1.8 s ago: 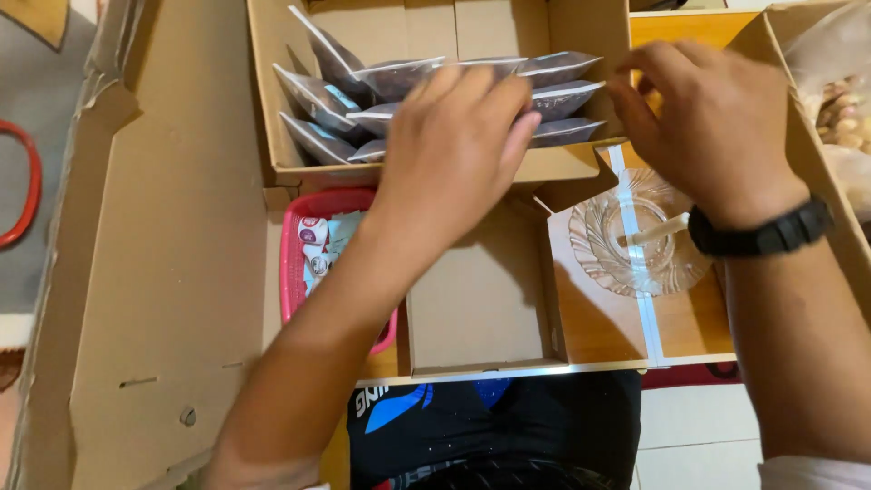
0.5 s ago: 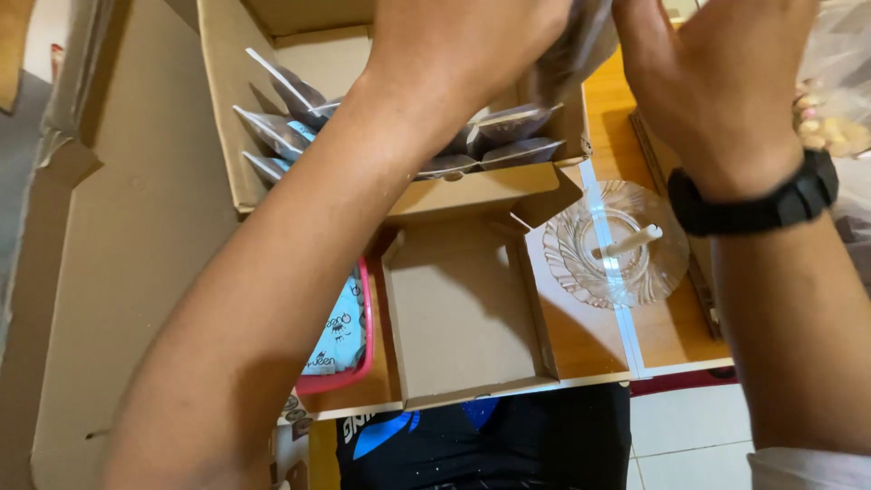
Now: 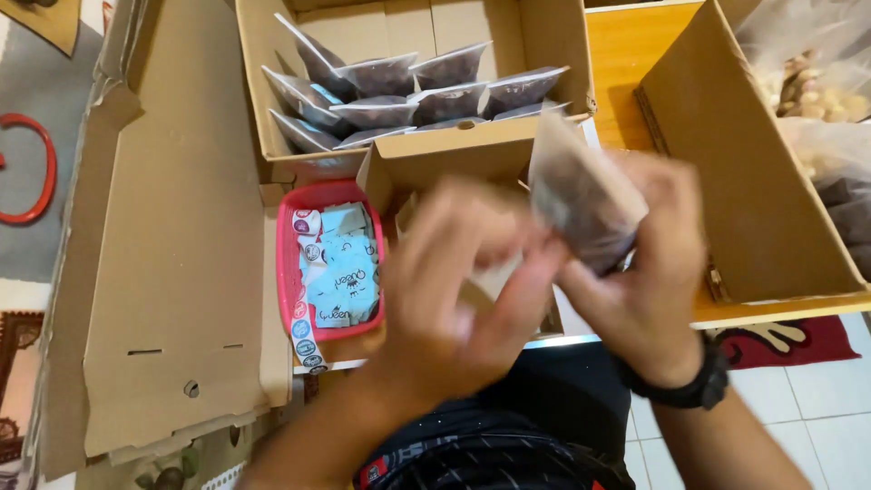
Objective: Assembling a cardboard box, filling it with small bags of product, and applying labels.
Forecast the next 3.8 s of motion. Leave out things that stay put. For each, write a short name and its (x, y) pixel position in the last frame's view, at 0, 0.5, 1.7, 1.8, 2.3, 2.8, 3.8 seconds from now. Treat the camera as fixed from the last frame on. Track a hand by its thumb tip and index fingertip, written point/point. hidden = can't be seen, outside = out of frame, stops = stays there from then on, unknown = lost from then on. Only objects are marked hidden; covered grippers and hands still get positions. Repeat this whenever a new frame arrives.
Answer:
clear bag of dark snacks with blue label: (585, 201) (515, 282) (510, 284) (509, 285) (501, 288) stops
strip of round stickers: (301, 310) (301, 310) (301, 310) (301, 310) (301, 310) (301, 310) (289, 335)
left hand: (551, 245)/(531, 251) (456, 354)/(457, 342) (517, 311)/(516, 257) (516, 313)/(518, 258) (430, 373)/(440, 374) (338, 399)/(308, 381) (331, 411)/(330, 396)
right hand: (548, 233)/(598, 165) (508, 293)/(546, 225) (538, 297)/(544, 256) (535, 299)/(541, 256) (563, 304)/(567, 286) (403, 392)/(393, 382) (323, 407)/(312, 388)

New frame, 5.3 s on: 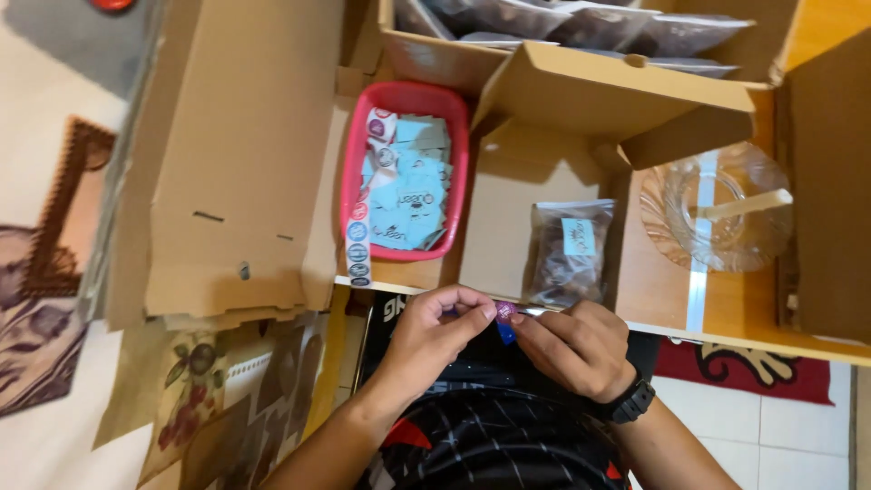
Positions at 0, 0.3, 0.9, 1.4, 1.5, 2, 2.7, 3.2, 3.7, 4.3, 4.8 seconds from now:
round purple sticker: (505, 312) (546, 305) (611, 277) (626, 228) (623, 224) (622, 227) (602, 224) (598, 224) (607, 218) stops
left hand: (493, 309)/(498, 313) (537, 302)/(536, 304) (601, 273)/(595, 270) (593, 280)/(608, 243) (587, 281)/(604, 246) (581, 280)/(599, 243) (581, 279)/(597, 244) (582, 280)/(596, 244) (582, 279)/(595, 244) (580, 279)/(597, 243) (609, 217)/(591, 191)
right hand: (514, 324)/(516, 317) (562, 313)/(563, 300) (618, 278)/(620, 268) (640, 229)/(628, 224) (640, 226)/(628, 222) (633, 227)/(622, 222) (619, 223)/(612, 223) (606, 227)/(605, 224) (642, 230)/(603, 228) (617, 253)/(610, 225) (593, 259)/(617, 228)

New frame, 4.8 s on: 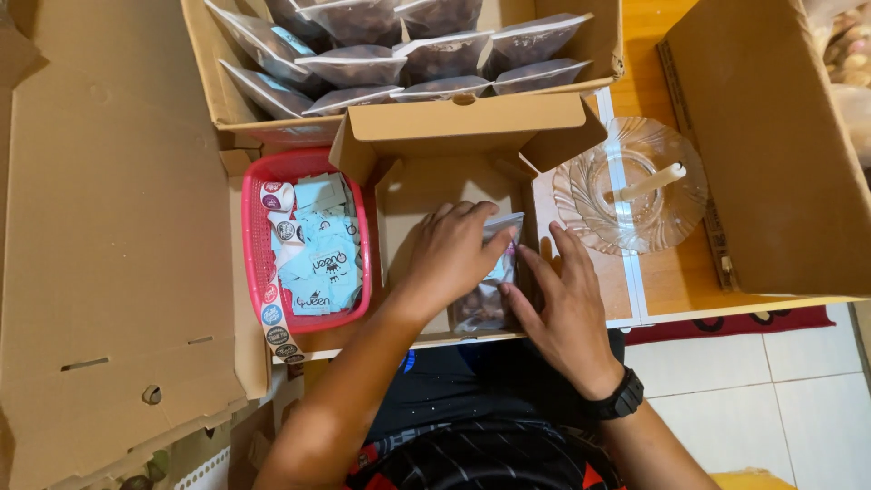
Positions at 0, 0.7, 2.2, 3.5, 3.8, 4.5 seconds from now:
clear bag of dark snacks with blue label: (535, 41) (535, 41) (535, 41) (519, 43) (512, 39) outside
round purple sticker: (512, 249) (510, 273) (514, 244) stops
left hand: (514, 236)/(495, 212) (514, 263)/(507, 253) (458, 309)/(449, 300) (487, 251)/(490, 240) (490, 238)/(493, 227) (445, 281)/(456, 263)
right hand: (505, 285)/(521, 247) (498, 284)/(504, 254) (504, 336)/(504, 329) (545, 36)/(543, 17) (531, 8)/(537, 29) outside

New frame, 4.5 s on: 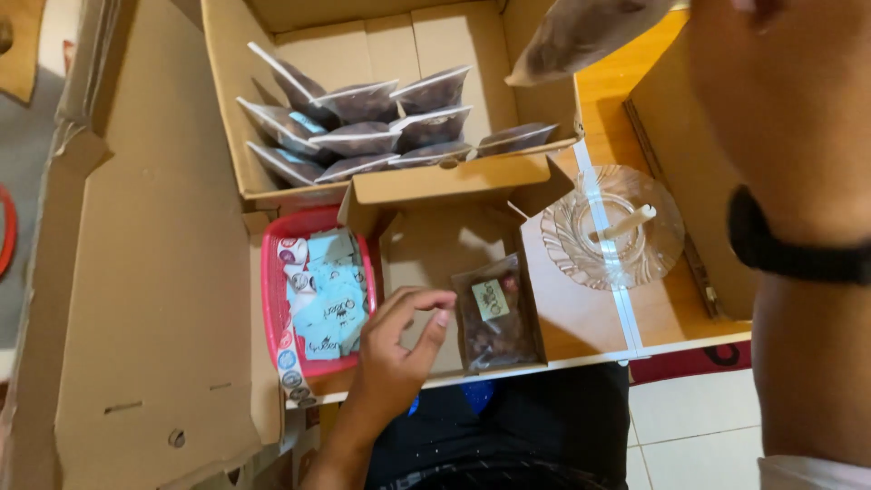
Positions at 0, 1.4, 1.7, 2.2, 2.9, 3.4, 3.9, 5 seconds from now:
clear bag of dark snacks with blue label: (588, 33) (425, 322) stops
strip of round stickers: (286, 342) (286, 342) (286, 342) (286, 342) (286, 342) (286, 342) (286, 342) (273, 360)
round black sticker: (299, 397) (299, 397) (299, 397) (299, 397) (299, 397) (299, 397) (299, 397) (317, 412)
left hand: (442, 317)/(452, 301) (429, 313)/(389, 265) (434, 316)/(403, 298) (469, 349)/(446, 300) (469, 344)/(450, 297) (423, 414)/(427, 406) (311, 445)/(286, 421) (305, 431)/(310, 425)
right hand: outside/(768, 47) (486, 317)/(486, 292) (469, 355)/(467, 308) (463, 364)/(467, 304) (463, 357)/(468, 296) (509, 356)/(483, 346) (396, 417)/(371, 421) (290, 432)/(299, 424)

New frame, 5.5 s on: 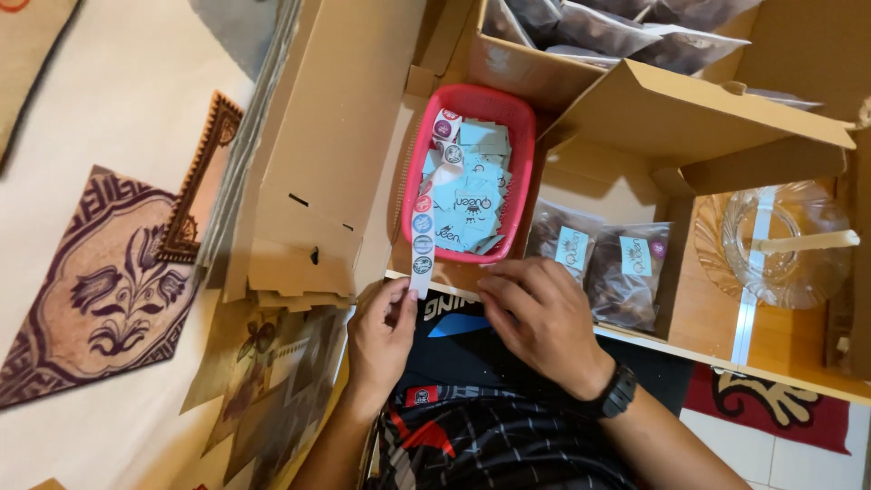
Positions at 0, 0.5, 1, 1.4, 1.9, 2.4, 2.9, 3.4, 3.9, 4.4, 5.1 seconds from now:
round black sticker: (493, 302) (566, 319) (596, 323) (599, 315) (601, 284) (592, 236) (559, 215) (554, 216) stops
left hand: (415, 293)/(411, 282) (518, 317)/(522, 325) (601, 322)/(597, 329) (601, 305)/(595, 303) (608, 282)/(603, 282) (580, 248)/(577, 233) (569, 260)/(563, 232) (569, 260)/(554, 230) (566, 261)/(550, 229) (562, 263)/(551, 222) (561, 263)/(546, 229)
right hand: (481, 294)/(479, 286) (587, 325)/(595, 325) (622, 338)/(629, 333) (627, 313)/(633, 301) (626, 285)/(630, 275) (616, 241)/(618, 239) (581, 214)/(574, 217) (569, 215)/(567, 219) (566, 219)/(566, 224) (562, 220)/(566, 225) (565, 220)/(569, 206)

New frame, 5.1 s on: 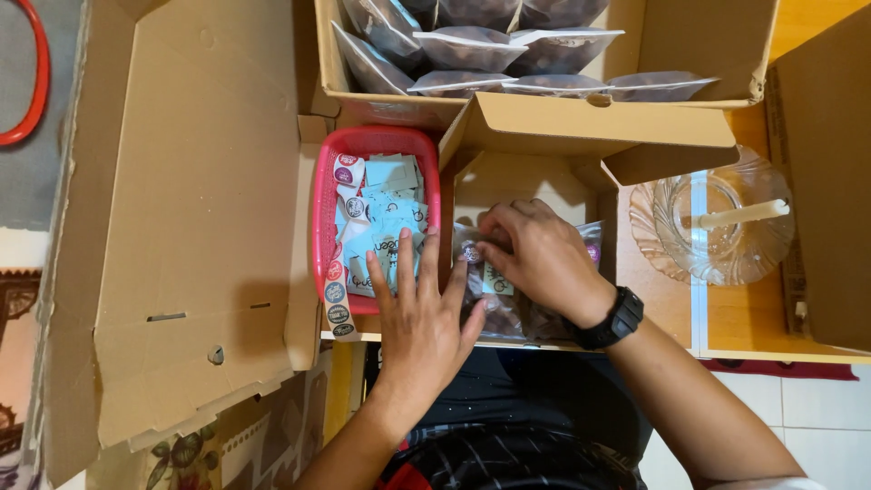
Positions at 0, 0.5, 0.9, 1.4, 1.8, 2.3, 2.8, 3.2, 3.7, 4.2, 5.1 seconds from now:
clear bag of dark snacks with blue label: (569, 279) (569, 279) (569, 279) (569, 279) (577, 297) (563, 286) (561, 291) (567, 284) stops
left hand: (484, 299)/(463, 265) (494, 293)/(476, 251) (499, 293)/(479, 237) (500, 294)/(484, 239) (533, 332)/(515, 271) (534, 278)/(524, 237) (542, 279)/(548, 238) (397, 383)/(403, 381) (442, 388)/(445, 387) (606, 121)/(608, 110) (620, 88)/(607, 76)
right hand: (484, 249)/(486, 233) (497, 294)/(489, 268) (498, 338)/(500, 291) (503, 357)/(509, 295) (515, 366)/(554, 279) (542, 268)/(561, 238) (545, 270)/(549, 236) (521, 325)/(514, 309) (476, 371)/(477, 345) (705, 102)/(721, 80) (682, 78)/(708, 76)

